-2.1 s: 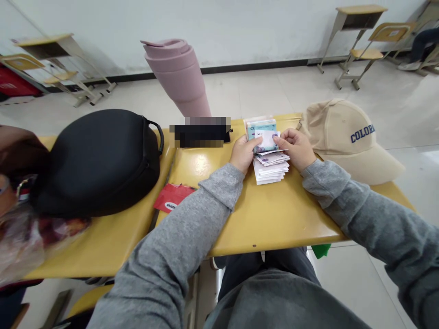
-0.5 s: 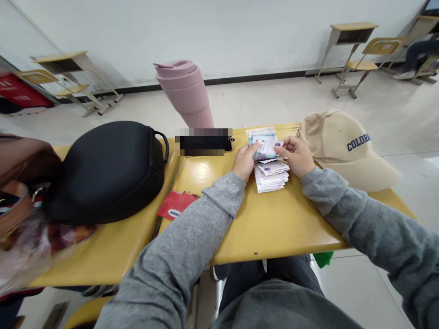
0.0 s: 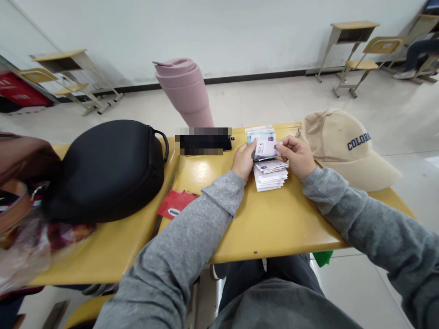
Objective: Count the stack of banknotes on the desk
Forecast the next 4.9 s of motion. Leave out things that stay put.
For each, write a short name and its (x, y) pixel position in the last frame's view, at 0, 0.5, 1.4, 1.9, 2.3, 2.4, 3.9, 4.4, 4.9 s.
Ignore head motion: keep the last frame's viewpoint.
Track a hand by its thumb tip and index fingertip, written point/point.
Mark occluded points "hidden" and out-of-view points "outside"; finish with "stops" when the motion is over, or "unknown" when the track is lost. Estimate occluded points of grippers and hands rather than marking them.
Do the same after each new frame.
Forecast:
left hand: (257, 139)/(261, 144) (258, 139)/(261, 145) (259, 139)/(261, 142) (265, 144)/(264, 144) (259, 139)/(261, 144) (258, 138)/(261, 144) (258, 139)/(261, 145) (261, 141)/(263, 142) (264, 144)/(264, 143)

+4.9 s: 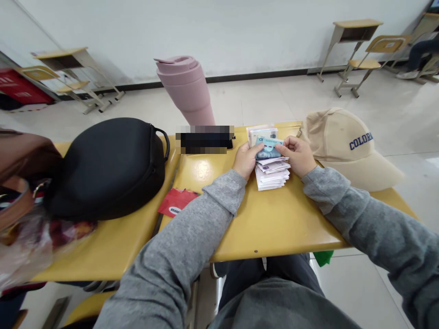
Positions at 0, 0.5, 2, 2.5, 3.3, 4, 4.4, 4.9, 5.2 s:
left hand: (266, 143)/(265, 142) (258, 137)/(261, 142) (256, 137)/(261, 143) (256, 137)/(260, 144) (257, 137)/(260, 143) (266, 143)/(265, 141) (258, 137)/(262, 142) stops

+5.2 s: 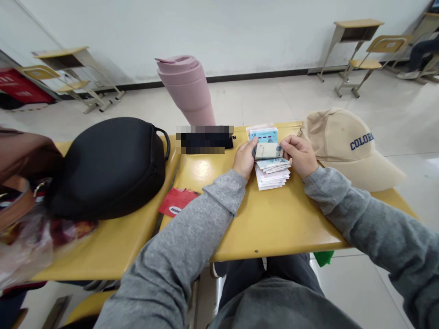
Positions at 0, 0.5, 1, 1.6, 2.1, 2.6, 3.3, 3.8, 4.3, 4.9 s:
left hand: (257, 137)/(261, 143) (257, 137)/(262, 142) (261, 138)/(263, 142) (263, 138)/(264, 142) (257, 137)/(260, 143) (257, 137)/(261, 143) (257, 137)/(259, 143) (260, 137)/(262, 141) (267, 143)/(265, 143) (256, 137)/(261, 143)

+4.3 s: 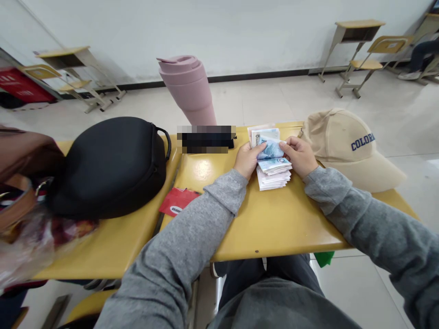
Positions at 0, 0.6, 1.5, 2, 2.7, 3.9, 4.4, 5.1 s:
left hand: (268, 143)/(266, 143) (257, 137)/(261, 143) (258, 137)/(262, 144) (258, 137)/(262, 143) (258, 137)/(262, 144) (258, 138)/(261, 143) (265, 141)/(266, 141) (259, 137)/(264, 141)

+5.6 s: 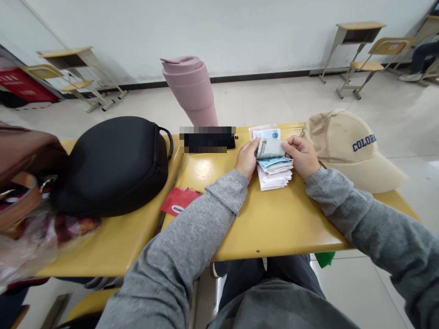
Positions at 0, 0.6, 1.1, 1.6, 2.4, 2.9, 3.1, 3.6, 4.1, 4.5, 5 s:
left hand: (259, 137)/(264, 142) (261, 138)/(263, 144) (263, 140)/(265, 143) (267, 143)/(268, 142) (262, 139)/(265, 142) (259, 138)/(263, 143) (259, 138)/(262, 143) (259, 138)/(264, 143) (260, 138)/(263, 142) (261, 137)/(265, 141) (266, 141)/(267, 142)

